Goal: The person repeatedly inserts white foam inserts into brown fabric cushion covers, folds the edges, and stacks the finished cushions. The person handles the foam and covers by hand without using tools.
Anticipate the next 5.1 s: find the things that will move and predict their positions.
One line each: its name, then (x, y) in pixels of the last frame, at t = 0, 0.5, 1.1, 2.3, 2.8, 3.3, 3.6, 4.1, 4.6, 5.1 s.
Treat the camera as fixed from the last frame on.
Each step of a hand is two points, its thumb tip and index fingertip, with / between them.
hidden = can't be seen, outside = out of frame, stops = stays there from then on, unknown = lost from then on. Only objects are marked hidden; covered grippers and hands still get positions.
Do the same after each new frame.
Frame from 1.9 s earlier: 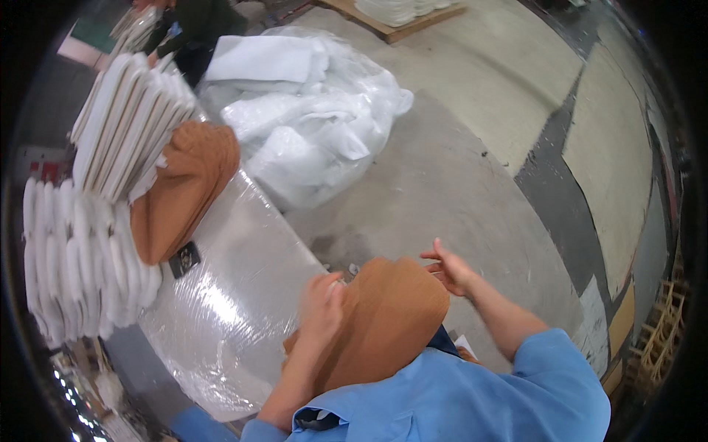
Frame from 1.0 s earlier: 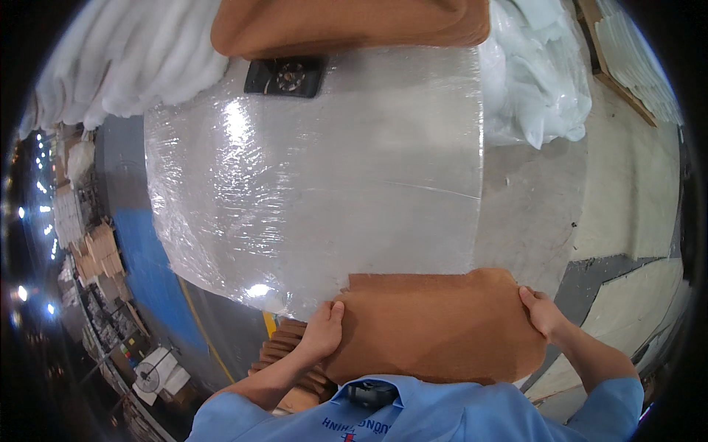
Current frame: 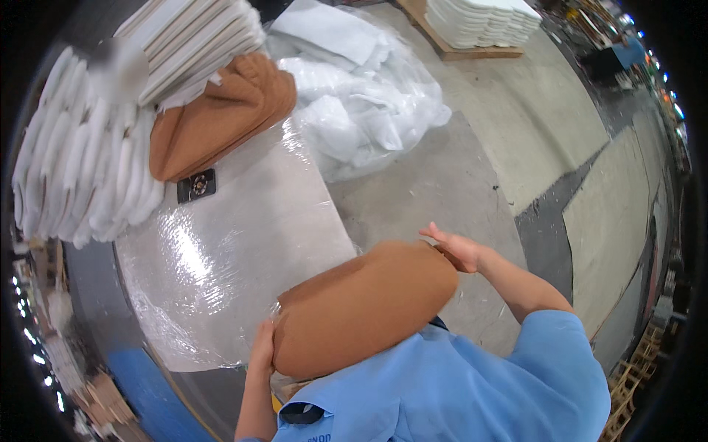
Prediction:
brown fabric-covered cushion: (365, 308) (346, 292) (276, 285) (304, 253) (277, 254) (289, 250) (290, 248) (310, 253) (299, 256) (307, 252)
left hand: (269, 320)/(284, 319) (237, 317)/(259, 306) (176, 271)/(188, 238) (274, 247)/(267, 232) (212, 200)/(223, 181) (239, 208)/(247, 189) (232, 226)/(238, 209) (297, 272)/(301, 256) (304, 294)/(307, 273) (304, 282)/(300, 261)
right hand: (431, 222)/(420, 240) (436, 208)/(405, 229) (359, 287)/(344, 283) (304, 230)/(297, 225) (234, 190)/(228, 181) (260, 196)/(251, 190) (268, 197)/(262, 184) (314, 245)/(307, 236) (334, 277)/(317, 260) (345, 269)/(330, 259)

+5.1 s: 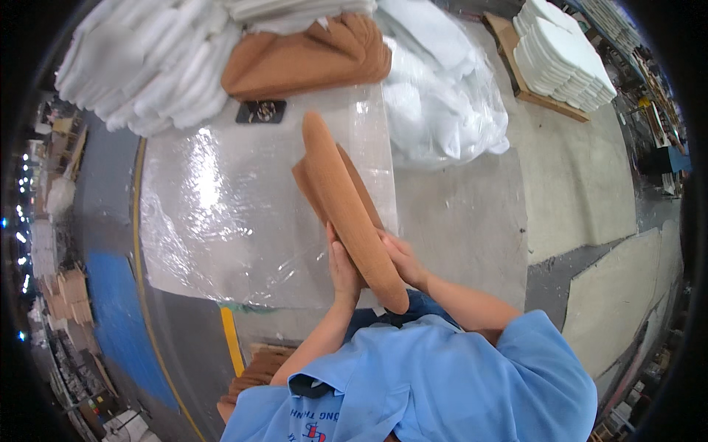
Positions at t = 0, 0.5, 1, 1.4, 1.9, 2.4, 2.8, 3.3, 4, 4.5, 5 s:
brown fabric-covered cushion: (350, 212) (337, 204) (334, 202) (350, 198) (349, 209) (346, 210) (353, 211) (367, 222) (361, 219) (365, 208) (364, 214)
left hand: (337, 240)/(337, 220) (343, 239)/(330, 218) (302, 234)/(296, 200) (371, 259)/(315, 199) (367, 214)/(320, 180) (366, 206)/(308, 170) (373, 209)/(315, 171) (353, 148)/(348, 143) (359, 149)/(361, 149) (364, 142)/(359, 146) (435, 102)/(438, 126)
right hand: (384, 240)/(369, 227) (330, 227)/(352, 179) (401, 214)/(374, 166) (384, 184)/(355, 178) (369, 123)/(367, 111) (347, 150)/(345, 126) (347, 118)/(347, 107) (375, 130)/(372, 117) (373, 136)/(370, 137) (368, 136)/(362, 134) (361, 146)/(358, 146)

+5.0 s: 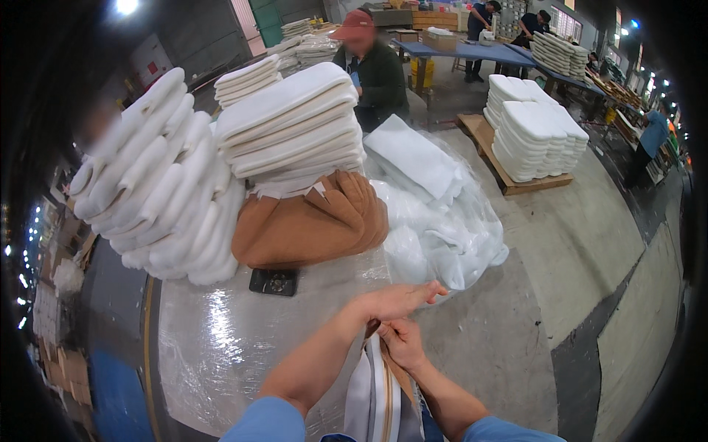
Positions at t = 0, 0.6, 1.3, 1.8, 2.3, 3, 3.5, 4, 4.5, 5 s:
brown fabric-covered cushion: (385, 385) (381, 389) (381, 365) (377, 357) (369, 349) (358, 365) (353, 378) (357, 383) (363, 367) (373, 379)
left hand: (437, 282)/(441, 291) (366, 288)/(390, 297) (356, 275)/(364, 264) (342, 264)/(355, 248) (397, 230)/(415, 239) (327, 268)/(340, 279) (238, 379)/(256, 369) outside/(325, 434) (333, 408)/(333, 382) (370, 309)/(367, 284)
right hand: (376, 327)/(373, 326) (373, 329)/(370, 328) (395, 248)/(370, 231) (386, 275)/(372, 250) (354, 298)/(354, 295) (387, 356)/(391, 329) (461, 350)/(441, 345) (417, 264)/(392, 276) (388, 304)/(399, 276) (396, 301)/(390, 295)

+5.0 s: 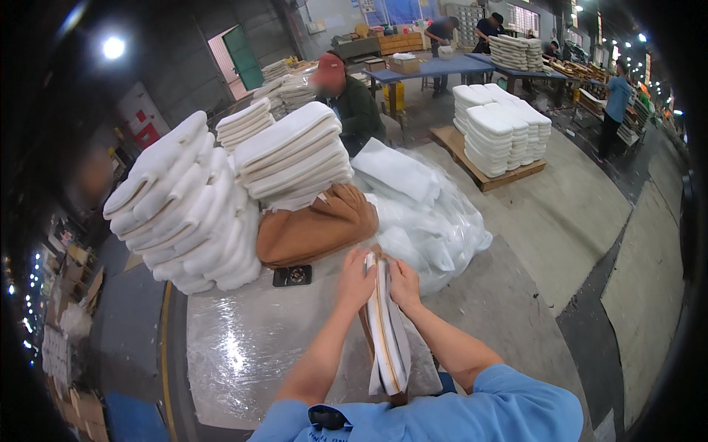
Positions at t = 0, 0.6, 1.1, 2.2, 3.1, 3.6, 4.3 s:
brown fabric-covered cushion: (384, 329) (386, 328) (390, 326) (386, 325) (374, 327) (369, 329) (370, 353)
left hand: (371, 268)/(366, 251) (369, 251)/(372, 248) (368, 261)/(370, 260) (364, 267)/(364, 267) (350, 403)/(361, 392) (370, 403)/(359, 389) (284, 390)/(300, 382)
right hand: (390, 261)/(385, 260) (373, 257)/(380, 263) (371, 279)/(380, 281) (364, 257)/(362, 256) (362, 244)/(361, 244) (366, 243)/(367, 245) (443, 271)/(425, 287)

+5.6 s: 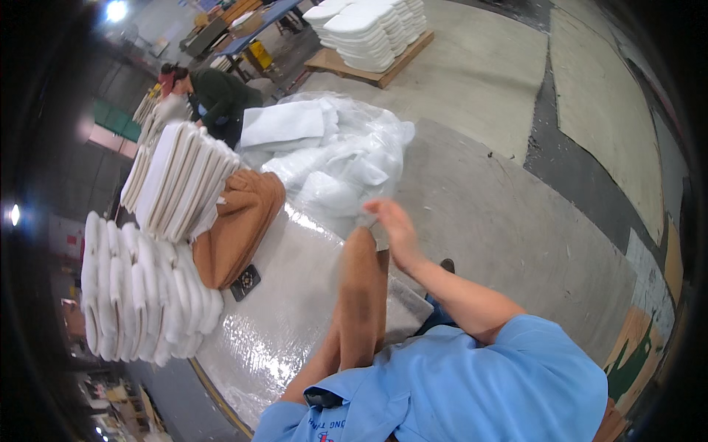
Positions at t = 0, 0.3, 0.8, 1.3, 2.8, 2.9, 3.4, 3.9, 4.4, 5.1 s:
brown fabric-covered cushion: (361, 301) (361, 292) (381, 292) (388, 286) (396, 275) (395, 274) (381, 265) (393, 271) (383, 264) (362, 281)
left hand: (354, 293)/(368, 291) (355, 299)/(368, 297) (358, 281)/(361, 276) (368, 267)/(368, 273) (374, 255)/(371, 265) (374, 253)/(371, 263) (361, 249)/(359, 256) (356, 277)/(356, 283) (355, 269)/(351, 279) (298, 338)/(301, 335)
right hand: (385, 206)/(369, 211) (400, 259)/(388, 267) (406, 272)/(406, 281) (421, 252)/(407, 261) (386, 248)/(393, 259) (385, 246)/(391, 257) (399, 245)/(398, 258) (396, 258)/(403, 268) (394, 236)/(395, 222) (374, 271)/(353, 257)

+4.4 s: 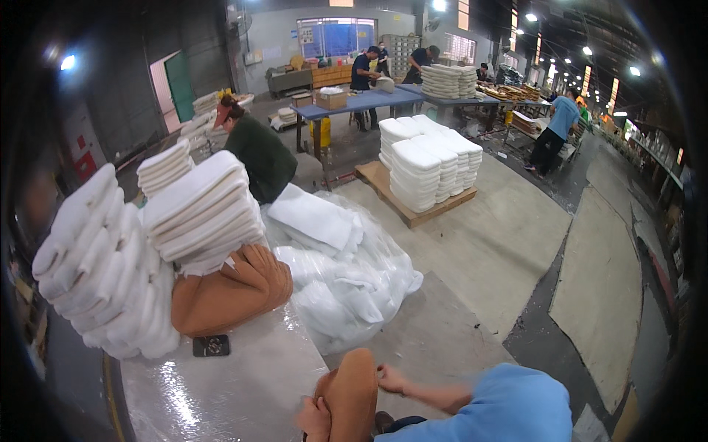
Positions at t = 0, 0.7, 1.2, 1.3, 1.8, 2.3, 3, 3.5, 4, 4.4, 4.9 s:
brown fabric-covered cushion: (350, 400) (329, 410) (299, 348) (288, 364) (345, 416) (352, 420) (359, 425) (365, 424) (359, 425) (353, 432) outside
left hand: (323, 395)/(314, 400) (243, 428)/(243, 424) (260, 356)/(271, 343) (259, 355)/(275, 346) (344, 407)/(347, 413) (337, 405)/(330, 404) (345, 381)/(339, 392) (347, 383)/(343, 390) (339, 426)/(344, 420) outside outside
right hand: (370, 381)/(374, 368) (349, 411)/(334, 393) (346, 389)/(334, 362) (349, 385)/(333, 359) (362, 404)/(359, 394) (367, 403)/(362, 399) (369, 390)/(357, 391) (354, 391)/(347, 396) (396, 354)/(378, 376) (403, 351)/(385, 374) (362, 370)/(354, 388)

